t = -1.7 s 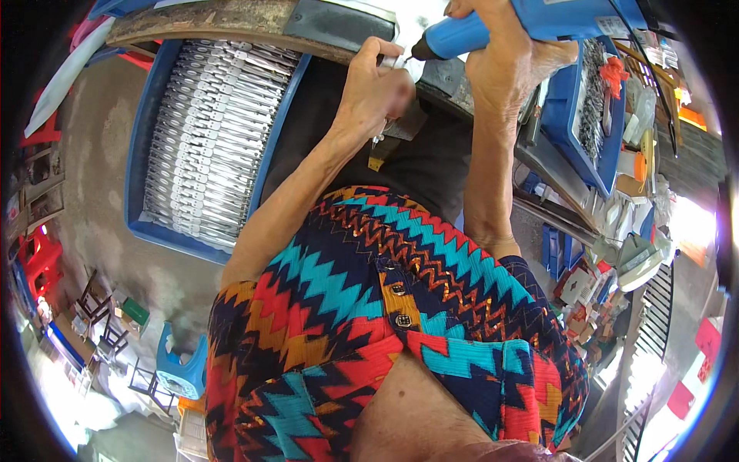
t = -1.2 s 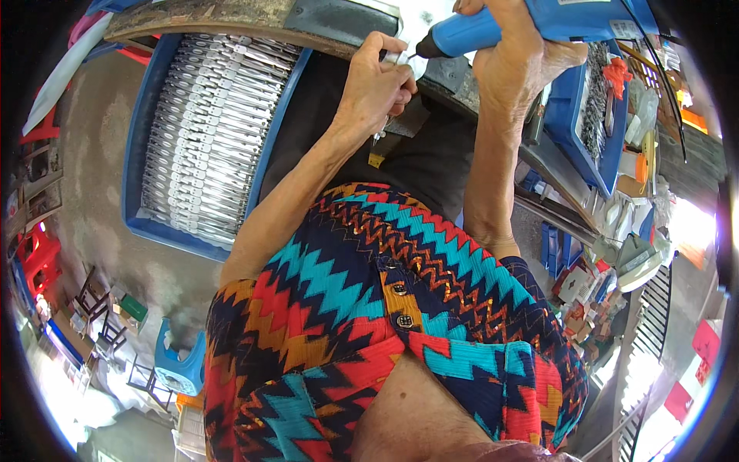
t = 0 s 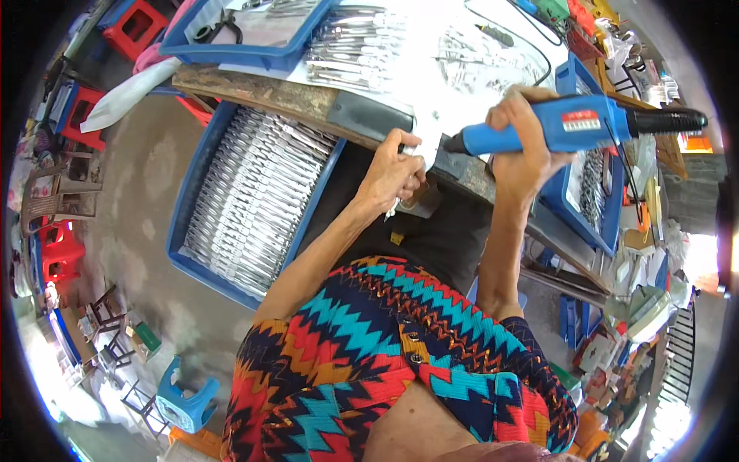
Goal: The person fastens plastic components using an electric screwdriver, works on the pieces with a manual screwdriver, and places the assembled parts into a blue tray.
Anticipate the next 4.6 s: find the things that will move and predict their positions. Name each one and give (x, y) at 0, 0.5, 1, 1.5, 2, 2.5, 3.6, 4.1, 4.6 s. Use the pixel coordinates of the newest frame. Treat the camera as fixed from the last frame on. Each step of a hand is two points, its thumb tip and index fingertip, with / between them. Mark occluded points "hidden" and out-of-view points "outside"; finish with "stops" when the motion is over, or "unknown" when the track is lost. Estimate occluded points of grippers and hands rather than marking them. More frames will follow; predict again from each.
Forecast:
blue electric screwdriver: (552, 127) (566, 159) (570, 178) (569, 180) (566, 187) (565, 186) (512, 110) (500, 105) (497, 101)
metal handle with white plastic tip: (402, 176) (377, 53) (375, 17) hidden hidden hidden hidden hidden hidden
metal handle with white plastic tip: hidden (465, 54) (465, 54) (465, 54) (454, 58) hidden (415, 178) stops
left hand: (419, 164)/(416, 144) (395, 56)/(393, 51) (385, 27)/(403, 19) (426, 36)/(441, 32) (478, 61)/(481, 56) (475, 59)/(471, 51) (429, 159)/(421, 143) stops
right hand: (508, 101)/(535, 82) (536, 136)/(543, 125) (545, 160)/(546, 152) (537, 160)/(545, 150) (535, 170)/(538, 165) (550, 165)/(550, 156) (477, 77)/(489, 74) (464, 74)/(471, 73) (452, 76)/(464, 77)

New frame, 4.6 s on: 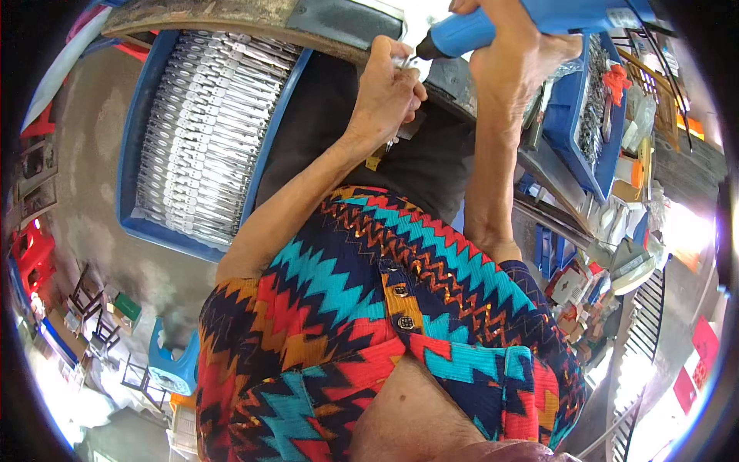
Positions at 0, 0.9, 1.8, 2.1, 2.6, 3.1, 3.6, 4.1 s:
blue electric screwdriver: (537, 16) (565, 37) (558, 40) (553, 31) (546, 29) (592, 61) (607, 123) (595, 145)
metal handle with white plastic tip: (402, 95) (399, 95) (398, 95) (400, 95) (398, 94) (397, 93) (387, 18) outside
left hand: (417, 72)/(408, 57) (418, 73)/(408, 54) (418, 71)/(412, 54) (416, 72)/(411, 56) (419, 67)/(410, 53) (426, 70)/(414, 51) (414, 8)/(409, 3) outside
right hand: outside outside outside outside outside (553, 27)/(570, 22) (581, 84)/(586, 76) (567, 117)/(577, 103)

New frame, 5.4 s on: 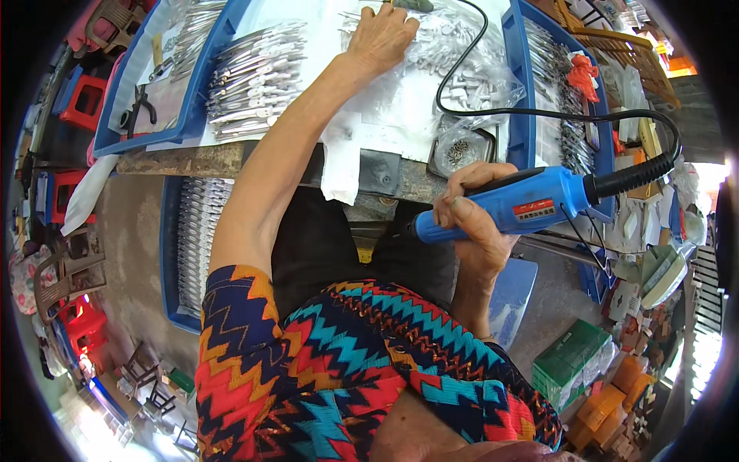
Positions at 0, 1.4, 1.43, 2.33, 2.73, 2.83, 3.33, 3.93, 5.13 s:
blue electric screwdriver: (508, 204) (402, 138) (403, 138) (376, 141) (371, 118) (369, 122) (375, 132) (387, 134) (452, 135)
metal handle with white plastic tip: (381, 30) (349, 204) (350, 205) (348, 204) (349, 205) (350, 205) (351, 202) (349, 204) (344, 209)
left hand: (401, 37)/(404, 32) (355, 181)/(346, 167) (357, 180)/(348, 167) (358, 181)/(350, 166) (358, 181)/(349, 169) (357, 179)/(348, 168) (359, 178)/(351, 165) (357, 180)/(349, 165) (356, 187)/(347, 171)
right hand: (453, 204)/(471, 174) (349, 115)/(362, 96) (347, 116)/(360, 96) (327, 121)/(340, 102) (321, 110)/(328, 112) (315, 113)/(320, 119) (315, 118)/(328, 110) (334, 116)/(351, 97) (379, 118)/(404, 94)

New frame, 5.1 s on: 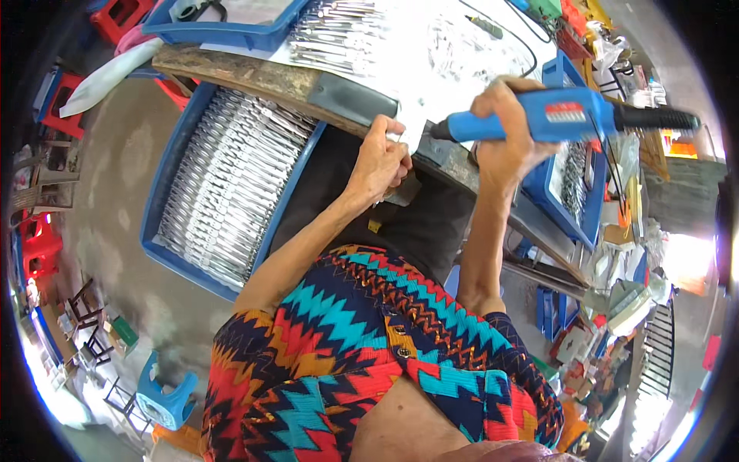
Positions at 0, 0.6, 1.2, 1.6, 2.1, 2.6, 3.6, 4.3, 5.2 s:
blue electric screwdriver: (537, 118) (545, 160) (542, 169) (544, 174) (547, 183) (558, 178) (511, 107) (496, 98) (482, 85)
metal handle with white plastic tip: (388, 165) (358, 21) outside hidden hidden hidden hidden hidden hidden
metal handle with white plastic tip: hidden hidden hidden hidden (459, 31) (442, 62) (389, 164) stops
left hand: (407, 147)/(401, 132) (374, 13)/outside outside (429, 5)/(442, 2) (474, 42)/(482, 39) (498, 18)/(502, 16) (409, 143)/(401, 130) (410, 142)/(403, 130) (408, 139)/(397, 119)
right hand: (494, 87)/(511, 81) (516, 133)/(518, 128) (508, 144)/(512, 142) (510, 152)/(512, 150) (511, 166)/(521, 156) (541, 155)/(543, 143) (483, 77)/(498, 67) (463, 67)/(467, 64) (433, 69)/(443, 69)

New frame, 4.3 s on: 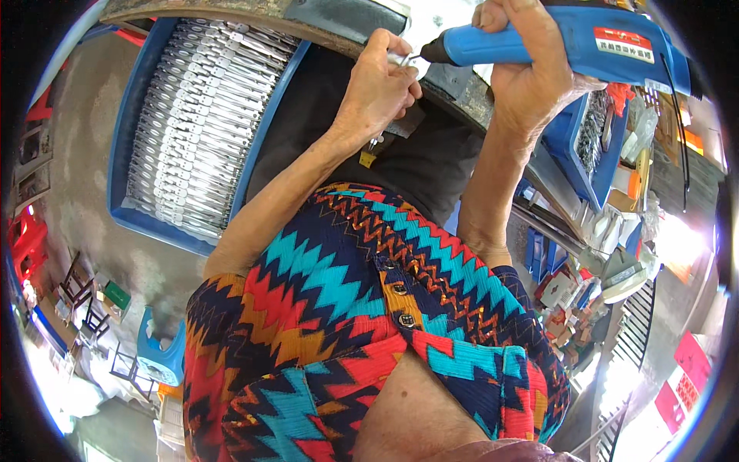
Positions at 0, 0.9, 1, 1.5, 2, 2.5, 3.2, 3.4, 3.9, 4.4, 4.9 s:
blue electric screwdriver: (568, 44) (546, 20) (555, 24) (586, 54) (577, 53) (568, 37) (564, 19) (559, 4) hidden outside outside
left hand: (418, 70)/(410, 54) (417, 66)/(403, 41) (417, 65)/(405, 41) (419, 68)/(407, 38) (419, 70)/(408, 41) (417, 69)/(407, 40) (417, 70)/(406, 40) (410, 71)/(401, 43) (409, 81)/(400, 53) stops
right hand: outside outside outside (540, 1)/outside (529, 21)/(529, 4) outside outside outside unknown

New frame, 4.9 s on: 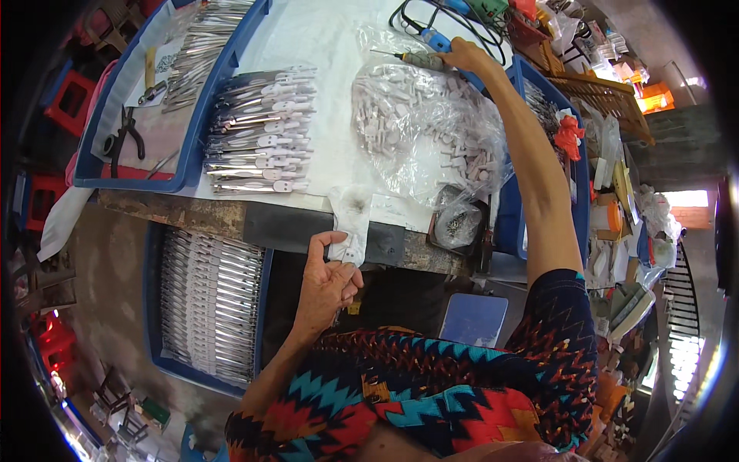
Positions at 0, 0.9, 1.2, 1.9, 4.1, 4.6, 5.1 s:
blue electric screwdriver: (450, 52) (455, 28) (455, 23) (456, 26) hidden hidden hidden
metal handle with white plastic tip: (343, 275) (343, 273) (343, 274) (344, 275) (328, 332) (333, 333) (326, 323)
left hand: (354, 264)/(342, 239) (351, 268)/(338, 244) (347, 277)/(336, 254) (349, 275)/(336, 251) (339, 328)/(339, 304) (343, 333)/(343, 310) (335, 327)/(336, 302)
right hand: (431, 55)/(455, 50) (439, 35)/(462, 35) (442, 31)/(462, 27) (450, 37)/(462, 23) (621, 325)/(625, 310) unknown

